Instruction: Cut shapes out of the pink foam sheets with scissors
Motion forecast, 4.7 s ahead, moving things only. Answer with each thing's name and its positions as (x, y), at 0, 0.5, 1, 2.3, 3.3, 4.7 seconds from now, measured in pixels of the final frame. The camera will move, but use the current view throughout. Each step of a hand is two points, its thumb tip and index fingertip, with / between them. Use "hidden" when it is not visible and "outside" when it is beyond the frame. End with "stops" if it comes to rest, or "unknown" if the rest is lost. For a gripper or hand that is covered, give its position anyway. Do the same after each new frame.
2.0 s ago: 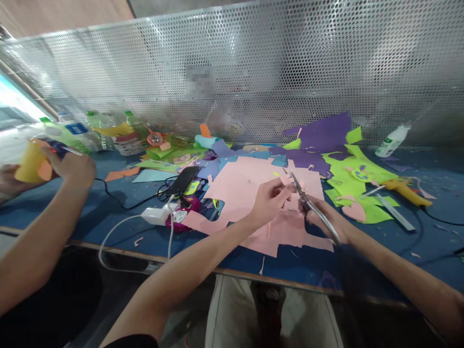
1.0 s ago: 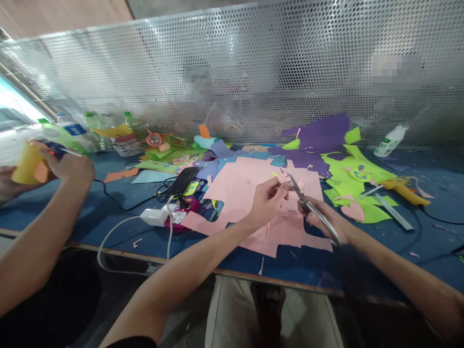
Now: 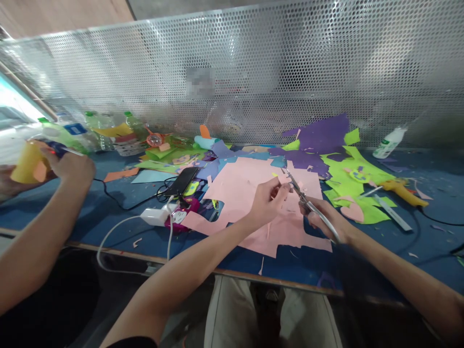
silver metal scissors: (304, 199) (319, 188) (325, 182) (309, 193) (305, 199) (302, 201)
small pink foam piece: (286, 181) (291, 186) (302, 195) (282, 180) (284, 180) (289, 184)
left hand: (291, 184)/(288, 196) (295, 187)/(289, 199) (304, 197)/(290, 207) (282, 179)/(279, 192) (285, 180)/(285, 194) (290, 185)/(291, 198)
right hand: (309, 216)/(307, 218) (307, 201)/(308, 204) (305, 200)/(311, 198) (303, 206)/(304, 205) (299, 209)/(305, 212) (302, 214)/(302, 216)

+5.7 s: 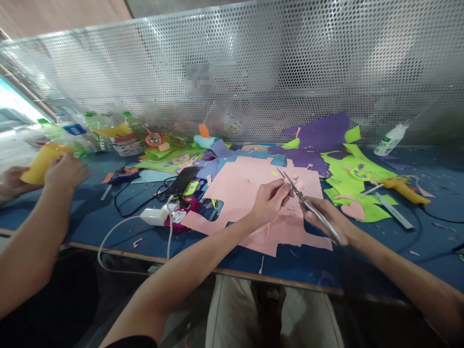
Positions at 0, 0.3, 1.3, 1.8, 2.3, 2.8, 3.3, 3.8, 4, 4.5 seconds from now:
left hand: (291, 184)/(291, 198) (291, 184)/(291, 198) (283, 179)/(274, 195) (287, 181)/(282, 196) (287, 183)/(287, 193) stops

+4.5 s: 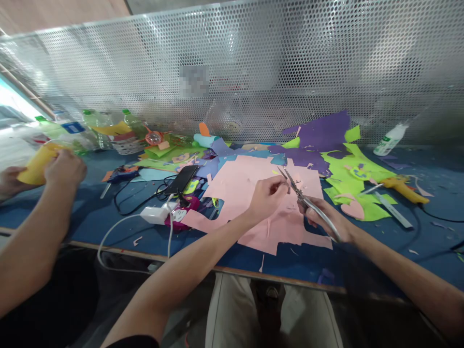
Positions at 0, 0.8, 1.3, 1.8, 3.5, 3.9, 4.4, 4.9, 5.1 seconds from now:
silver metal scissors: (302, 197) (318, 181) (316, 181) (324, 179) (325, 179) (322, 176) (305, 192) (307, 194) (307, 197)
small pink foam piece: (288, 183) (298, 194) (298, 192) (303, 193) (298, 193) (284, 178) (279, 176) stops
left hand: (288, 185)/(287, 195) (292, 197)/(290, 205) (298, 197)/(297, 198) (301, 197)/(299, 197) (299, 193)/(296, 192) (286, 176)/(285, 185) (281, 174)/(278, 183) (284, 179)/(282, 192) (281, 176)/(279, 189)
right hand: (306, 212)/(306, 216) (302, 199)/(309, 192) (301, 198)/(309, 193) (305, 195)/(310, 191) (301, 195)/(310, 194) (325, 187)/(313, 191) (303, 203)/(305, 199) (306, 207)/(306, 203) (307, 212)/(309, 208)

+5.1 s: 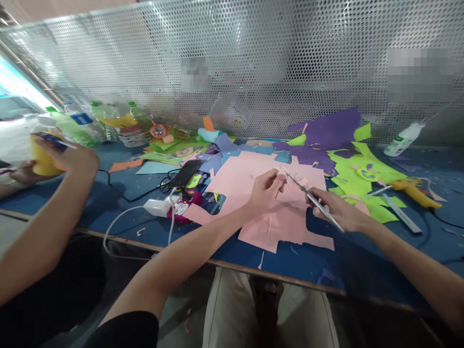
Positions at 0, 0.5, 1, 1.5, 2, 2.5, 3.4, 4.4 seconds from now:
left hand: (285, 173)/(282, 187) (290, 178)/(288, 192) (292, 178)/(290, 192) (292, 180)/(290, 193) (291, 176)/(289, 184) (280, 169)/(278, 174) (283, 169)/(281, 178) (283, 173)/(284, 178)
right hand: (309, 211)/(312, 207) (314, 214)/(308, 214) (319, 214)/(311, 216) (317, 216)/(313, 217) (304, 210)/(313, 210) (304, 207)/(312, 205) (304, 201)/(309, 207) (313, 207)/(306, 209)

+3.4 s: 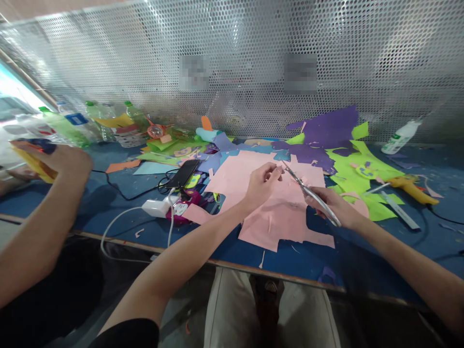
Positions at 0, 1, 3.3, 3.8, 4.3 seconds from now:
left hand: (283, 167)/(281, 177) (282, 171)/(284, 177) (287, 176)/(283, 186) stops
right hand: (304, 200)/(309, 205) (313, 205)/(305, 208) unknown

